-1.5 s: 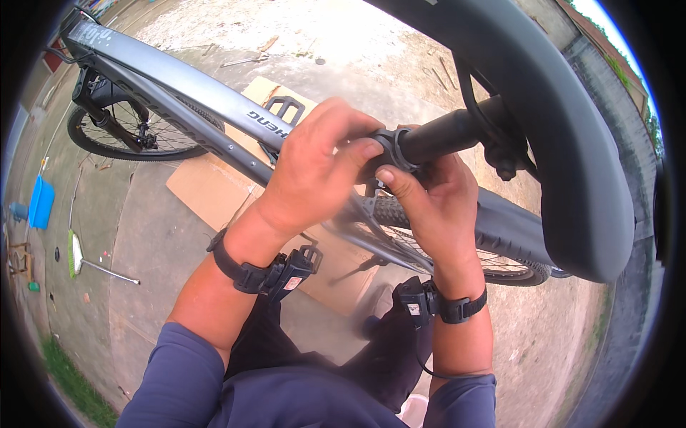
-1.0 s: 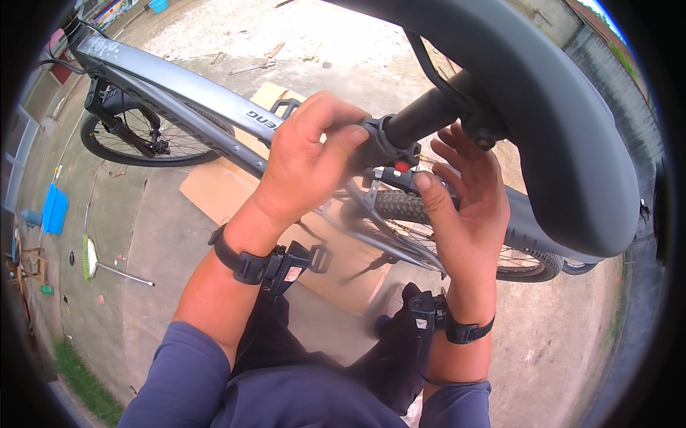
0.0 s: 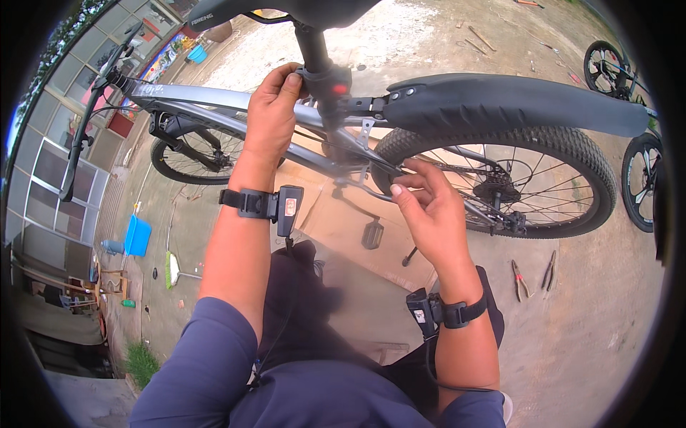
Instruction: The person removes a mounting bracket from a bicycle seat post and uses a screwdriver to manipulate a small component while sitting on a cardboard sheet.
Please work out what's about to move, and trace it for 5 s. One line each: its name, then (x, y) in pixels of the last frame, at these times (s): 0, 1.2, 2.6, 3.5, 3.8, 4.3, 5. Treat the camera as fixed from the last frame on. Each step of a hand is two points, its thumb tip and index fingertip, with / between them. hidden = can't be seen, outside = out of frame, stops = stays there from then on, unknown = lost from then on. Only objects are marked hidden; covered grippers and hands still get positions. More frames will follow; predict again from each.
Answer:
black clamp bracket with red button: (327, 83) (328, 85) (353, 72) (346, 75) (346, 83) stops
left hand: (295, 74)/(301, 66) (310, 95)/(296, 85) (340, 66)/(332, 62) (334, 70)/(328, 55) (320, 67)/(329, 62) (323, 74)/(333, 61) (321, 78)/(329, 62)
right hand: (397, 190)/(407, 165) (354, 121)/(359, 78) (360, 89)/(352, 68) (351, 77)/(339, 72) (353, 67)/(350, 72) (338, 113)/(348, 66) (354, 96)/(345, 61)

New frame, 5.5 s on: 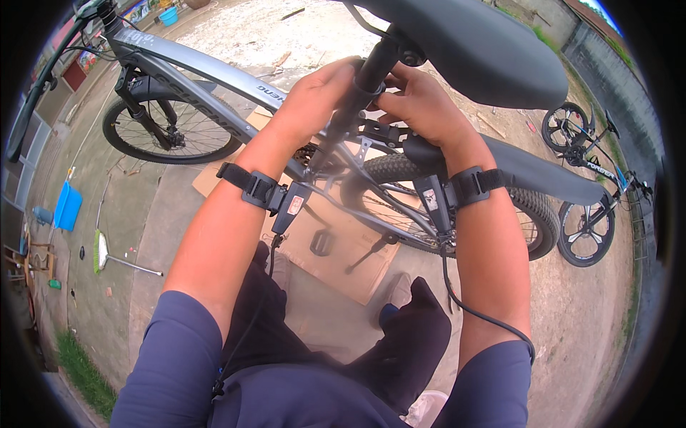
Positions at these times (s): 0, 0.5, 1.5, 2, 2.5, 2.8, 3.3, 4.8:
black clamp bracket with red button: (368, 91) (379, 86) (296, 218) (303, 226) (335, 259) (342, 269) (354, 279) (314, 281)
curved black rubber shim: hidden hidden (259, 217) (251, 233) (194, 234) (178, 240) (180, 254) (260, 277)
left hand: (352, 67)/(365, 64) (374, 52)/(383, 69) (259, 174)/(303, 199) (244, 224)/(251, 221) (192, 230)/(195, 229) (176, 239)/(179, 239) (172, 257)/(175, 252) (270, 290)/(272, 266)
right hand: (377, 97)/(369, 74) (386, 93)/(382, 69) (302, 243)/(287, 190) (301, 251)/(297, 202) (340, 248)/(331, 240) (353, 258)/(343, 252) (363, 269)/(358, 261) (333, 267)/(313, 258)

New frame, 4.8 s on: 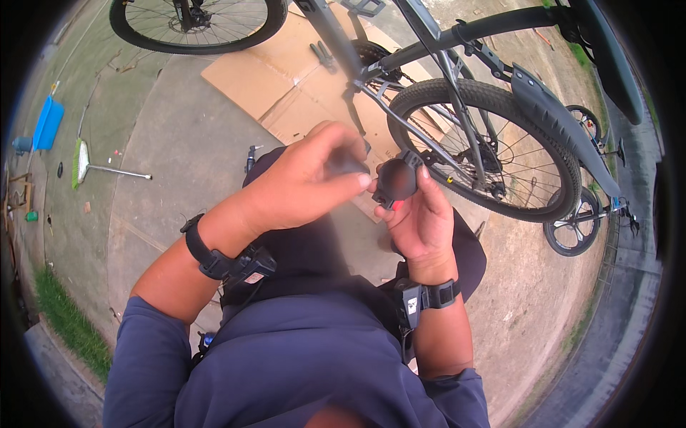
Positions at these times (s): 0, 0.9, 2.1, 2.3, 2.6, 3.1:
black clamp bracket with red button: (397, 180) (403, 200) (389, 196) (384, 197) (388, 202) (381, 213)
curved black rubber shim: (345, 165) (376, 197) (364, 189) (359, 189) (367, 200) hidden
left hand: (360, 182)/(362, 154) (377, 211)/(389, 191) (374, 199)/(359, 180) (373, 197)/(359, 181) (374, 212)/(375, 180) (371, 223)/(381, 197)
right hand: (426, 168)/(399, 155) (425, 199)/(404, 176) (406, 195)/(387, 177) (409, 195)/(383, 180) (412, 193)/(385, 179) (396, 201)/(369, 192)

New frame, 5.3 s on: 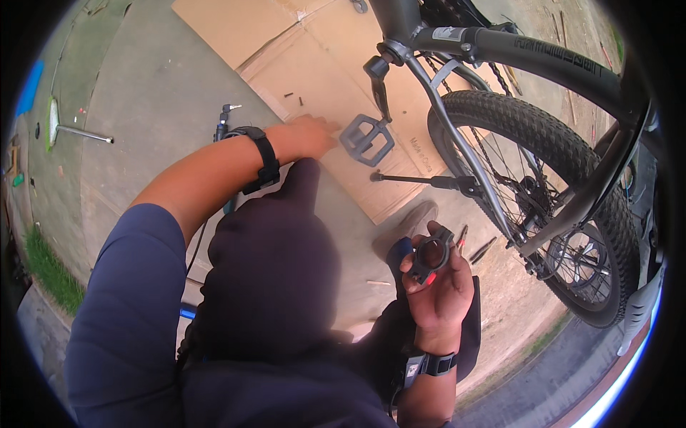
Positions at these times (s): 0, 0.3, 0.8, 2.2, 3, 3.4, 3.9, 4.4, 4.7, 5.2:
black clamp bracket with red button: (430, 257) (428, 256) (428, 252) (396, 418) outside outside outside outside outside outside
left hand: (314, 151)/(330, 147) (343, 144)/(352, 140) (336, 147)/(336, 141) outside outside outside outside outside outside outside
right hand: (459, 249)/(431, 225) (458, 244)/(428, 223) (462, 237)/(428, 214) outside/(427, 409) outside/(403, 421) outside/(386, 418) outside outside outside/(419, 423) outside

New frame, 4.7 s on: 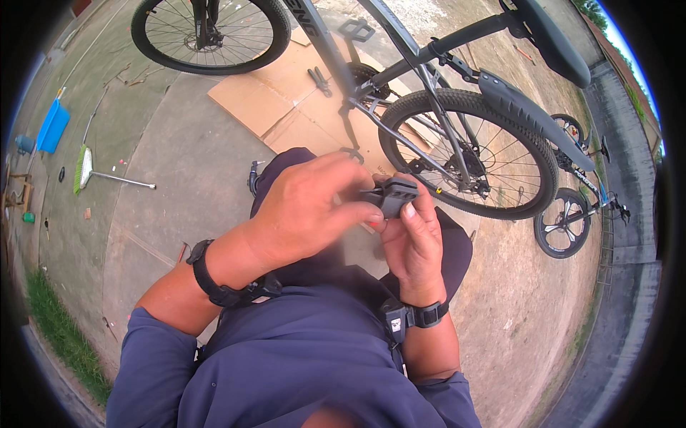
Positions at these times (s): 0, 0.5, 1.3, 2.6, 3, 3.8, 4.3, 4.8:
black clamp bracket with red button: (393, 197) (393, 196) (379, 198) (365, 193) (356, 198) (356, 204) stops
curved black rubber shim: (368, 197) (374, 198) (368, 200) hidden hidden hidden (359, 210) (358, 208)
left hand: (367, 215)/(365, 185) (368, 219)/(370, 185) (369, 225)/(364, 188) (354, 211)/(354, 176) (344, 215)/(344, 181) (345, 221)/(336, 189) (343, 208)/(348, 188) (342, 210)/(347, 182)
right hand: (408, 205)/(398, 171) (419, 195)/(391, 161) (389, 201)/(370, 169) (362, 206)/(363, 177) (360, 213)/(363, 180) (361, 220)/(361, 190) (372, 199)/(359, 182) (374, 200)/(365, 179)

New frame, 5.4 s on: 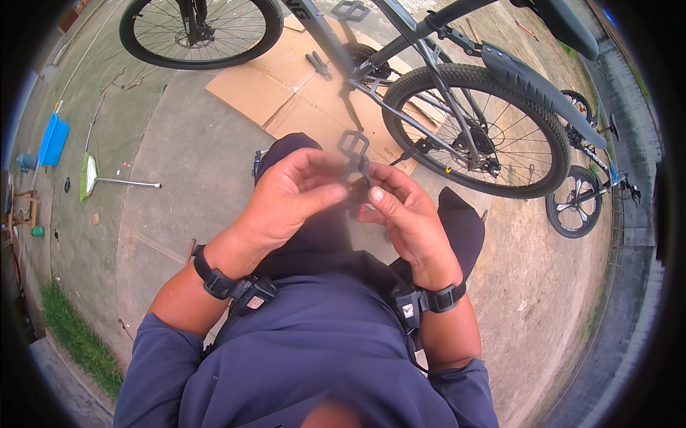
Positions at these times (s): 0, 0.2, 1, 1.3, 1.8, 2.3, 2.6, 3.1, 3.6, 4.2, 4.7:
black clamp bracket with red button: (357, 186) (358, 185) (374, 179) (381, 172) (364, 159) (362, 156) (361, 151) (356, 141) (347, 140) (344, 125) (373, 130)
curved black rubber shim: (358, 189) (358, 188) (377, 179) (384, 172) (366, 160) hidden hidden hidden hidden hidden hidden
small black screw: hidden hidden hidden (298, 139) (298, 139) (310, 137) (318, 135) (335, 133) (332, 131) (325, 110) (321, 104)
left hand: (341, 191)/(342, 161) (342, 191)/(343, 161) (263, 138)/(266, 136) (231, 151)/(228, 150) (277, 155)/(274, 153) (293, 145)/(296, 143) (294, 146)/(295, 145) (332, 140)/(332, 142) (330, 138)/(331, 138) (323, 117)/(325, 118) (315, 115)/(316, 113)
right hand: (372, 188)/(363, 169) (366, 194)/(358, 172) (383, 182)/(372, 173) (387, 173)/(381, 167) (368, 157)/(367, 153) (365, 157)/(366, 151) (363, 157)/(364, 145) (353, 152)/(360, 135) (345, 152)/(352, 133) (335, 129)/(344, 120) (395, 111)/(364, 110)

